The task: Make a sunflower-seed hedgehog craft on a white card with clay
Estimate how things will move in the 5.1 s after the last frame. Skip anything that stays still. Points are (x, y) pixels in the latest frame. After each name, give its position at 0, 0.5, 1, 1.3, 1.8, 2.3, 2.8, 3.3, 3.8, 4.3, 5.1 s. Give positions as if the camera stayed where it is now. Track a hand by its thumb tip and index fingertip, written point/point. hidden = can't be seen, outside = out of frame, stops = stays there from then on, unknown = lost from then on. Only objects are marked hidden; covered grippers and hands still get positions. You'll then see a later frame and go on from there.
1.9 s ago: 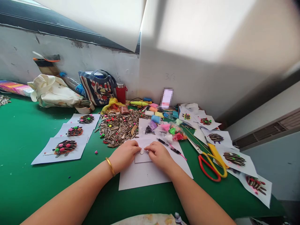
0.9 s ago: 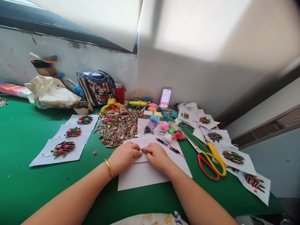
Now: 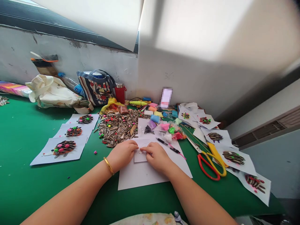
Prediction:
left hand: (133, 150)/(139, 150) (135, 153)/(140, 154) (134, 153)/(140, 154) (135, 154)/(140, 155) (135, 153)/(140, 155) (135, 153)/(140, 155) (136, 153)/(142, 152) (142, 154)/(138, 152) (141, 154)/(138, 151) (141, 152)/(138, 151) (141, 154)/(139, 155)

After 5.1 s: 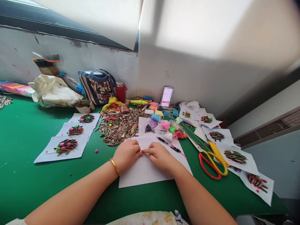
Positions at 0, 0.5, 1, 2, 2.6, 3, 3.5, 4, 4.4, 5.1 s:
left hand: (142, 153)/(140, 153) (140, 151)/(139, 154) (137, 150)/(141, 152) (134, 150)/(140, 153) stops

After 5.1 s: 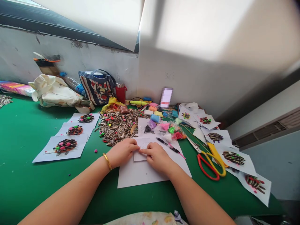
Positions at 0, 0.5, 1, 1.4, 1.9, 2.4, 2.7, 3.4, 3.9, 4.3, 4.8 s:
pink clay sculpting tool: (176, 151) (176, 151) (176, 151) (176, 151) (176, 151) (176, 151) (176, 151) (173, 148) (171, 147) (171, 146) (169, 142)
right hand: (148, 155)/(139, 151) (149, 155)/(140, 153) (151, 151)/(143, 149) (149, 155)/(140, 151) (149, 155)/(142, 156) (148, 154)/(140, 155) (147, 155)/(139, 156) (158, 144)/(156, 146) (173, 144)/(172, 146) (174, 147)/(175, 148) (172, 144)/(171, 145)

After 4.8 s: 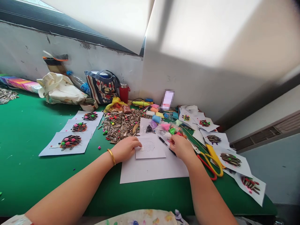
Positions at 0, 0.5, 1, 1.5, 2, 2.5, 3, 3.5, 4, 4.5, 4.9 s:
pink clay sculpting tool: (170, 142) (146, 150) (144, 150) (143, 150) (142, 150) (142, 149) (145, 150) (143, 150) (144, 150) (144, 150) (147, 148)
right hand: (172, 143)/(171, 144) (150, 150)/(147, 151) (147, 149)/(147, 151) (145, 149)/(145, 151) (144, 150)/(145, 152) (144, 150)/(145, 152) (148, 149)/(148, 151) (145, 150)/(146, 152) (144, 149)/(145, 152) (147, 149)/(147, 151) (150, 147)/(149, 149)

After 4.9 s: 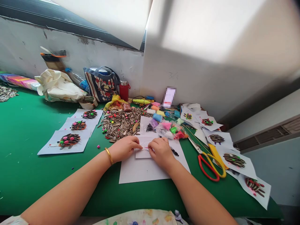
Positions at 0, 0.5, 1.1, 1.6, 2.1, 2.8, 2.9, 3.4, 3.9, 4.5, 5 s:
small white card with hedgehog outline: (146, 148) (146, 148) (146, 148) (150, 149) (152, 157) (153, 149) (152, 151) (145, 160) stops
pink clay sculpting tool: (146, 148) (147, 148) (147, 145) (150, 141) (152, 141) (155, 137) (158, 134) (149, 143) (147, 146) stops
black pen: (171, 148) (171, 148) (171, 148) (176, 153) (183, 160) (187, 157) (187, 155) (183, 148) stops
left hand: (135, 147)/(143, 150) (138, 151)/(144, 151) (138, 152)/(143, 151) (138, 153)/(140, 152) (141, 157)/(140, 147) (139, 151)/(142, 152) (136, 150)/(140, 151) (137, 152)/(143, 150) (139, 152)/(146, 148) stops
right hand: (150, 147)/(149, 149) (151, 147)/(150, 149) (151, 146)/(148, 146) (154, 142)/(152, 142) (156, 142)/(155, 144) (158, 139)/(157, 141) (160, 137)/(159, 139) (152, 145)/(149, 144) (151, 148)/(147, 147) (150, 147)/(147, 147) (149, 146)/(146, 146)

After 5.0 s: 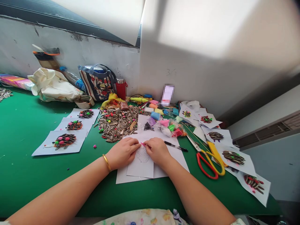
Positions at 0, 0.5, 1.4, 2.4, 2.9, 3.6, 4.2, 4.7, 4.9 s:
small white card with hedgehog outline: (142, 159) (142, 159) (142, 158) (147, 146) (148, 150) stops
pink clay sculpting tool: (143, 144) (147, 140) (151, 141) (156, 135) (155, 138) (155, 138) (154, 137) (146, 146) (145, 146)
left hand: (137, 151)/(144, 146) (135, 148)/(142, 141) (136, 146)/(141, 139) (135, 147)/(137, 147) (138, 154)/(143, 149) stops
right hand: (146, 145)/(143, 145) (150, 141)/(147, 139) (153, 144)/(153, 139) (159, 140)/(156, 137) (158, 140)/(153, 137) (158, 140)/(153, 138) (158, 139)/(153, 137) (148, 145)/(147, 146) (148, 146)/(146, 147)

